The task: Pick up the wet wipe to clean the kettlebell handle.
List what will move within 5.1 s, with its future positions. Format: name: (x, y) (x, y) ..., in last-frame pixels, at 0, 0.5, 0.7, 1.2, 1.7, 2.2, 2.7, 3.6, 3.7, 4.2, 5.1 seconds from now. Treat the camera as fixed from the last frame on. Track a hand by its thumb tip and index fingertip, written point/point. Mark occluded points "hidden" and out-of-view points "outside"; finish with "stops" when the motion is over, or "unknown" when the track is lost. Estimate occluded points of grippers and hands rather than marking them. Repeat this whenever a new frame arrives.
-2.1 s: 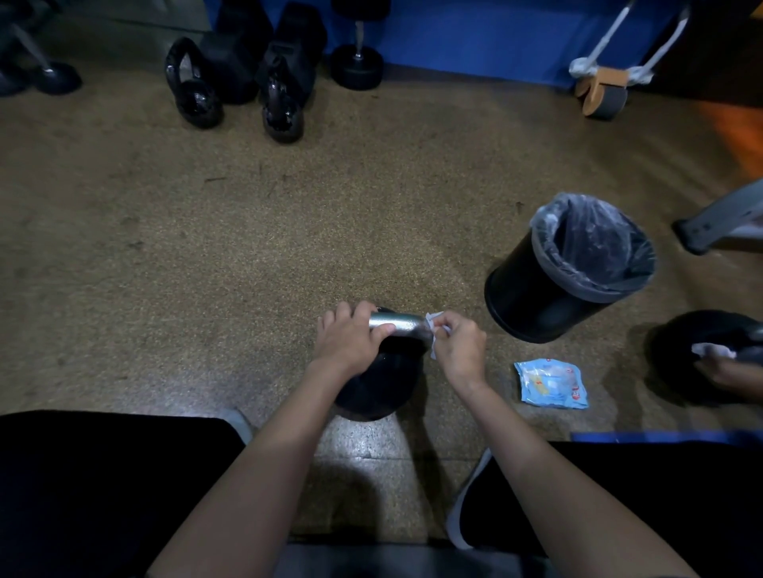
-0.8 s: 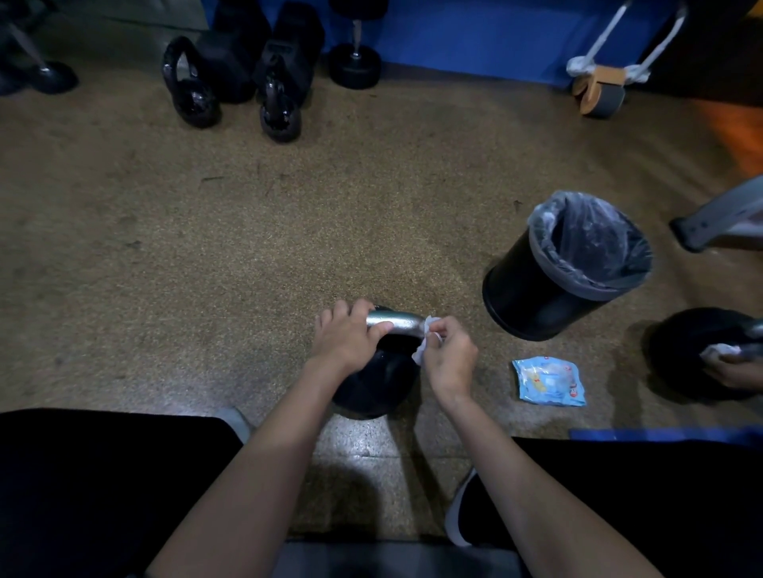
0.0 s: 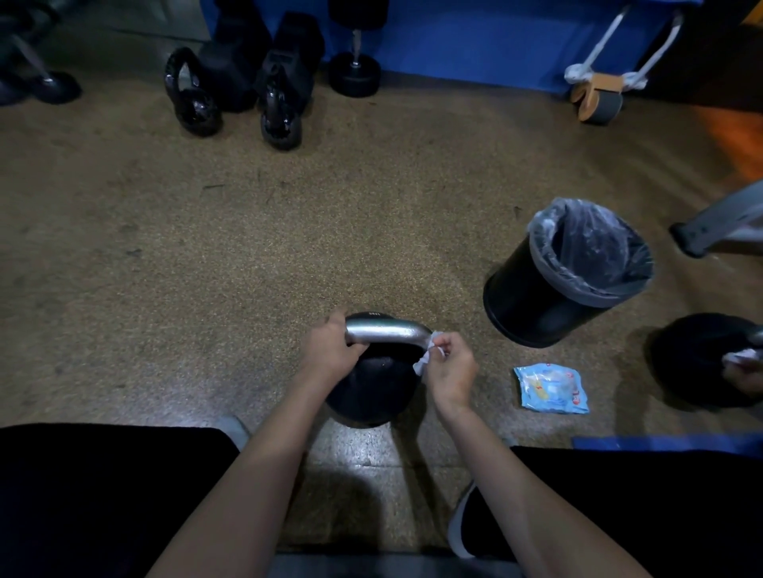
white wet wipe: (428, 353) (428, 348) (423, 357) (426, 346) (429, 333) (425, 325) (430, 329) (437, 338) (437, 342) (432, 339) (430, 334)
left hand: (365, 343)/(346, 304) (380, 345)/(347, 305) (380, 345)/(341, 300) (367, 342)/(326, 310) (367, 343)/(338, 325) (360, 343)/(337, 322) (352, 346)/(338, 325) stops
right hand: (437, 349)/(429, 345) (436, 349)/(430, 342) (433, 353)/(427, 346) (434, 347)/(429, 341) (435, 335)/(429, 324) (435, 331)/(421, 325) (431, 323)/(420, 322) (436, 326)/(418, 331) (438, 327)/(418, 331) (434, 329)/(415, 336) (437, 322)/(421, 319)

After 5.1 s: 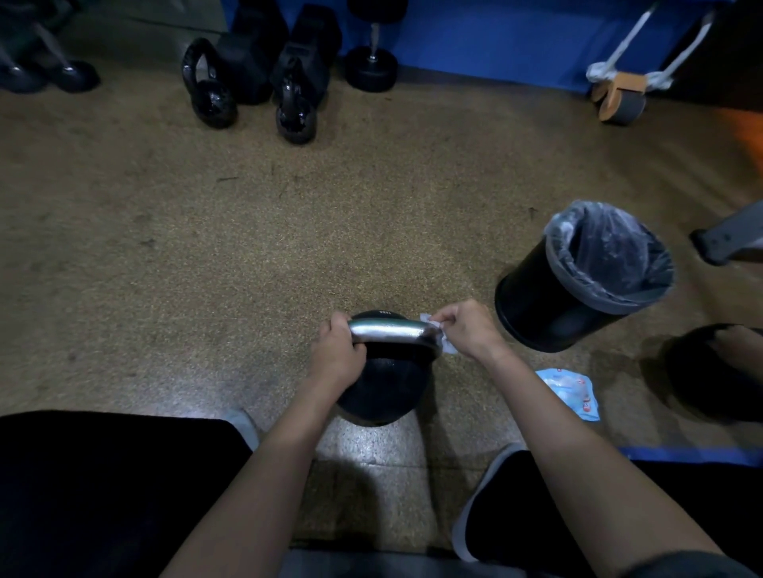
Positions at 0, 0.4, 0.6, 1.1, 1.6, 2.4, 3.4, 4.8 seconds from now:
right hand: (449, 323)/(433, 320) (446, 324)/(438, 319) (450, 325)/(439, 320) (444, 325)/(432, 322) (444, 327)/(436, 322) (444, 330)/(432, 323) (444, 337)/(433, 330) (444, 340)/(437, 340)

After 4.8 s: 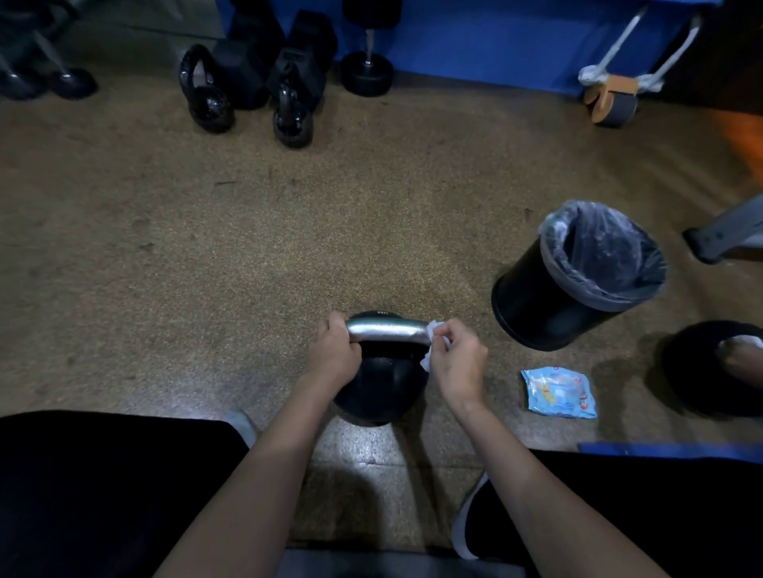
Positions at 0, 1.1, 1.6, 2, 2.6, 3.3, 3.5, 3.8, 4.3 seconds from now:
white wet wipe: (430, 341) (430, 353) (430, 357) (434, 334) (434, 332) (444, 340) (441, 340) (435, 330) (440, 338)
right hand: (441, 339)/(434, 338) (437, 348)/(430, 347) (441, 352)/(433, 352) (442, 337)/(436, 332) (445, 330)/(434, 323) (447, 326)/(430, 324) (447, 326)/(425, 329) (440, 328)/(419, 334) (441, 328)/(418, 333)

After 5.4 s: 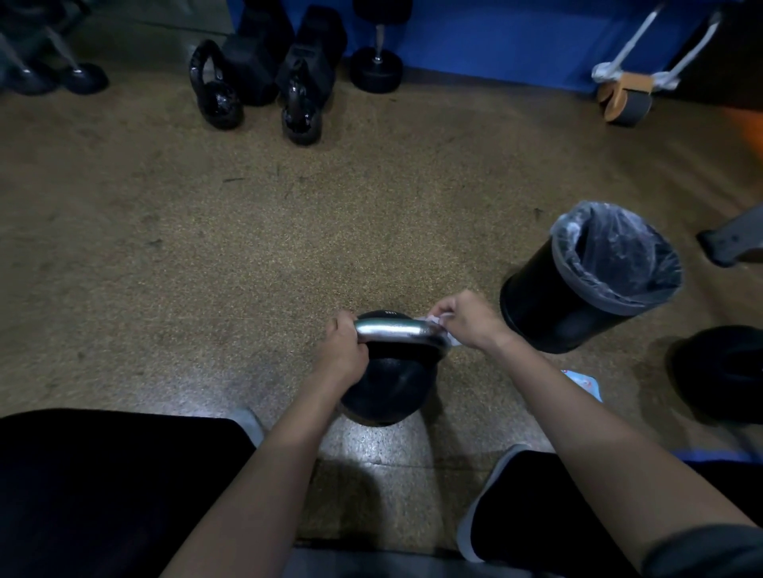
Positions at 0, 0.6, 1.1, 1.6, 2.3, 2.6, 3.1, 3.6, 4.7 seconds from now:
white wet wipe: (441, 328) (437, 327) (435, 329) (429, 325) (426, 325) (426, 324) (430, 325) (428, 325) (428, 334)
right hand: (441, 320)/(427, 324) (441, 316)/(425, 320) (444, 318)/(431, 319) (442, 318)/(427, 319) (441, 324)/(428, 326) (443, 325)/(429, 325) (444, 324)/(429, 324) (443, 329)/(426, 328) (441, 344)/(433, 351)

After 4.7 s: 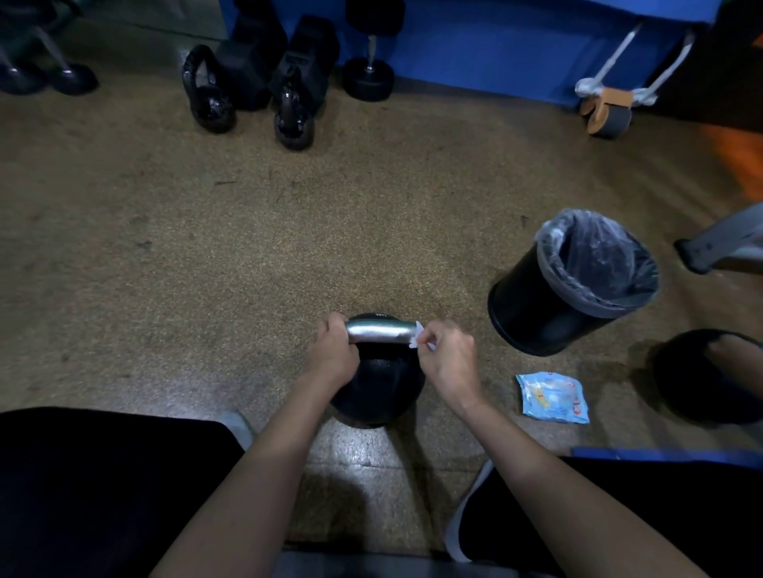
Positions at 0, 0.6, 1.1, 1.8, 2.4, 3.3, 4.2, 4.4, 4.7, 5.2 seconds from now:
right hand: (429, 345)/(422, 351) (429, 326)/(415, 323) (429, 321)/(417, 319) (428, 322)/(412, 322) (431, 323)/(412, 324) (423, 319)/(407, 320) (420, 326)/(411, 326) (424, 326)/(415, 326) (420, 325)/(412, 325) (424, 334)/(416, 334)

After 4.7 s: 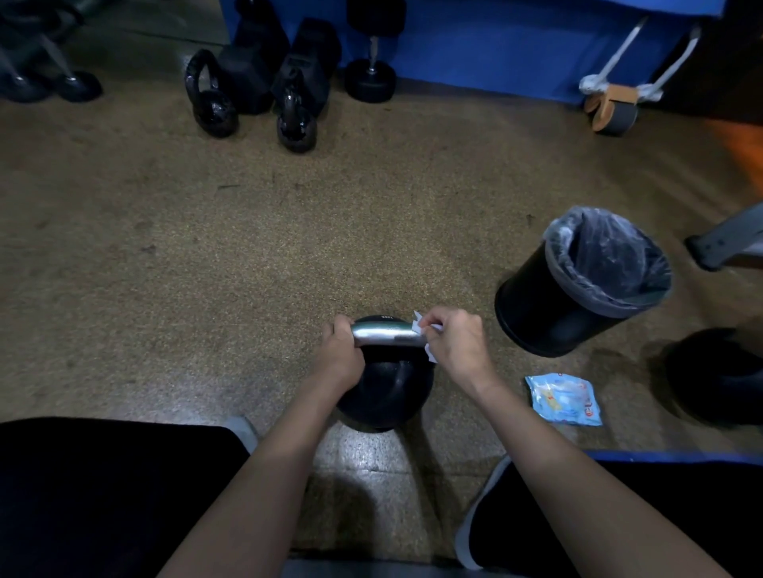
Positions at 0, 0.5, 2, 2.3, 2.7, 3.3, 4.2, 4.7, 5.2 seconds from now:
right hand: (428, 326)/(419, 327) (432, 335)/(424, 336) (430, 333)/(423, 335) (431, 332)/(426, 336) (429, 342)/(423, 344) (430, 349)/(422, 351) (426, 342)/(421, 345) (424, 345)/(417, 345) (418, 345)/(412, 342)

